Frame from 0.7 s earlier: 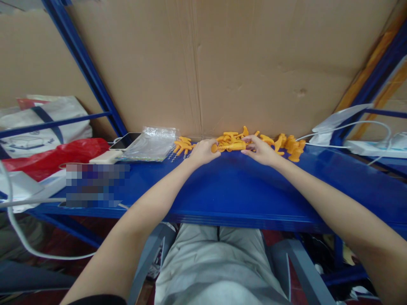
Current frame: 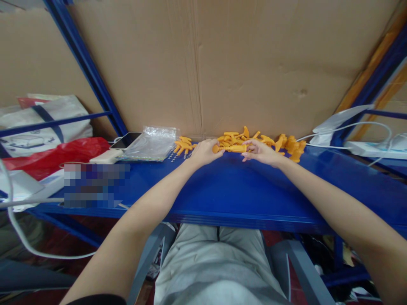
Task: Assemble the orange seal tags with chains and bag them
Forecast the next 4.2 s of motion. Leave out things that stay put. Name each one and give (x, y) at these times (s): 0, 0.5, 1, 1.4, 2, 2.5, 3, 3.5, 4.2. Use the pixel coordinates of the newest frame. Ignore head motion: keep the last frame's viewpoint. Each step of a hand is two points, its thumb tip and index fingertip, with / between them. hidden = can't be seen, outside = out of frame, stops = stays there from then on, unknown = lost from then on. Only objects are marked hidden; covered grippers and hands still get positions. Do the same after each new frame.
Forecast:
orange T-handle corkscrew: (219, 149) (219, 149) (219, 148) (220, 149) (220, 149) (228, 151) (234, 125) (223, 126) (224, 132)
orange plastic corkscrew sleeve: (238, 148) (238, 148) (239, 148) (238, 148) (239, 147) (246, 145) (249, 129) (229, 134) (228, 138)
left hand: (222, 150)/(218, 148) (223, 150)/(218, 147) (223, 151)/(218, 147) (222, 150)/(218, 146) (223, 150)/(219, 145) (212, 146)/(212, 143) (199, 154)/(201, 153) (203, 153)/(204, 155) (206, 154)/(205, 156)
right hand: (240, 155)/(242, 147) (240, 145)/(244, 154) (239, 143)/(241, 149) (239, 145)/(240, 148) (241, 143)/(243, 148) (249, 139)/(250, 144) (247, 128)/(254, 128) (226, 136)/(227, 130) (226, 143)/(225, 137)

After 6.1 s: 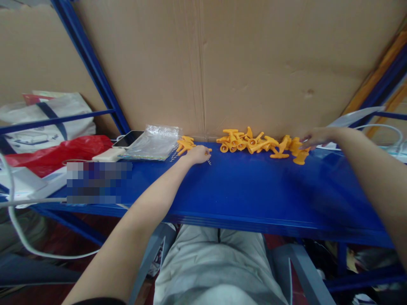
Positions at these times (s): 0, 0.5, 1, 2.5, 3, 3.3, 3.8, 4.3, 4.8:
orange T-handle corkscrew: (209, 152) (209, 152) (209, 152) (209, 151) (208, 152) (207, 153) (217, 158) (223, 151) (223, 150)
orange plastic corkscrew sleeve: (301, 157) (301, 157) (300, 158) (288, 133) (277, 131) (269, 135) (261, 146) (250, 149) (250, 148)
left hand: (208, 155)/(209, 156) (208, 155)/(208, 156) (209, 155)/(208, 156) (208, 156)/(209, 157) (204, 152)/(207, 151) (202, 154)/(209, 150) (211, 159)/(217, 158) (217, 153)/(220, 147) (217, 153)/(219, 147)
right hand: (300, 146)/(298, 145) (304, 152)/(304, 154) (297, 157)/(291, 155) (291, 128)/(287, 127) (278, 135)/(275, 131) (269, 138)/(268, 133) (259, 148)/(256, 145) (251, 150)/(247, 146) (253, 149)/(248, 145)

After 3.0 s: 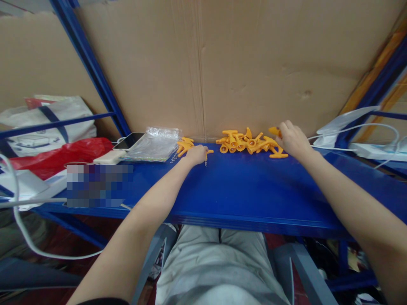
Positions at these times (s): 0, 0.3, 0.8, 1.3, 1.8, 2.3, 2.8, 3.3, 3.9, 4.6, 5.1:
orange T-handle corkscrew: (208, 152) (207, 154) (217, 159) (223, 151) stops
orange plastic corkscrew sleeve: (275, 131) (268, 135) (260, 146) (249, 149) (249, 149) (244, 150) (243, 149) (241, 148) stops
left hand: (204, 153)/(207, 152) (202, 155)/(209, 151) (211, 160)/(217, 159) (217, 154)/(219, 148) (217, 154)/(219, 148) (222, 154)/(223, 149) (221, 152)/(222, 146) (224, 151)/(221, 145) stops
right hand: (277, 135)/(274, 131) (268, 138)/(267, 134) (258, 148)/(255, 145) (250, 151)/(247, 147) (252, 150)/(248, 145) (245, 153)/(238, 147) (243, 152)/(238, 144) (241, 149)/(246, 151) (244, 138)/(247, 154) (240, 151)/(245, 152) (241, 145)/(246, 153)

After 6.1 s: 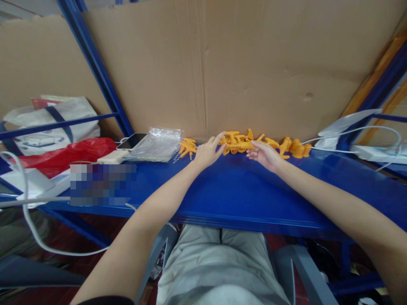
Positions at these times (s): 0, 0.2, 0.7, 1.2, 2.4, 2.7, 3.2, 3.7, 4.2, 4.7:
orange T-handle corkscrew: (226, 146) (233, 133) (228, 127) (225, 134) stops
orange plastic corkscrew sleeve: (245, 146) (250, 136) (232, 134) hidden hidden hidden hidden hidden hidden hidden
orange T-handle corkscrew: hidden hidden hidden (187, 144) (212, 158) (216, 162) (218, 162) (219, 162) (219, 162) (219, 153)
orange plastic corkscrew sleeve: (298, 150) (298, 150) (298, 150) (298, 150) (298, 150) (298, 150) (300, 152) (295, 152) (281, 146) (253, 133)
left hand: (222, 145)/(223, 133) (205, 145)/(210, 131) (196, 155)/(199, 152) (195, 146)/(203, 141) (207, 152)/(210, 153) (207, 160)/(213, 161) (211, 165)/(210, 166) (212, 166)/(212, 163) (214, 165)/(212, 165) (216, 155)/(215, 151)
right hand: (248, 140)/(251, 144) (249, 131)/(254, 136) (228, 136)/(229, 131) (222, 147)/(223, 142) unknown

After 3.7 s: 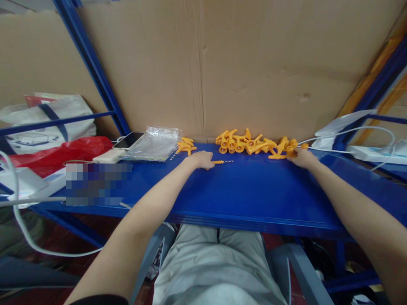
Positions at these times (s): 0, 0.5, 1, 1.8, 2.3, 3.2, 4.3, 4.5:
orange T-handle corkscrew: (217, 162) (217, 162) (216, 152) (218, 147) (220, 149) stops
orange plastic corkscrew sleeve: (292, 152) (278, 146) (250, 133) (248, 146) (244, 148) (240, 148) stops
left hand: (210, 166)/(209, 163) (211, 165)/(210, 164) (214, 155)/(212, 151) (215, 150)/(215, 143) (217, 152)/(218, 145) (222, 150)/(218, 144) stops
right hand: (286, 157)/(290, 154) (276, 149)/(273, 144) (249, 139)/(246, 130) (251, 148)/(247, 143) (246, 150)/(242, 146) (241, 152)/(242, 144) (244, 138)/(245, 153) (244, 139)/(243, 153)

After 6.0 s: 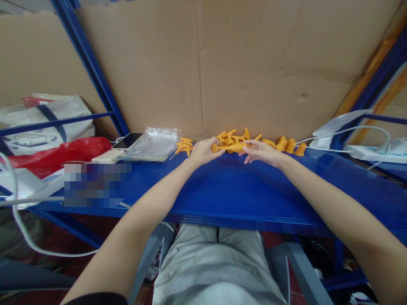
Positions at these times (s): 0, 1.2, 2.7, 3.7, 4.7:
orange T-handle corkscrew: (218, 148) (219, 148) (225, 143) (225, 133) hidden
orange plastic corkscrew sleeve: (238, 147) (240, 147) (246, 147) (231, 138) hidden
left hand: (223, 151)/(218, 145) (224, 150)/(218, 145) (218, 147)/(219, 136) (195, 154)/(193, 146) (189, 149)/(191, 143)
right hand: (239, 147)/(240, 148) (237, 150)/(238, 143) (242, 149)/(244, 148) (228, 137)/(230, 135) (223, 137)/(227, 134)

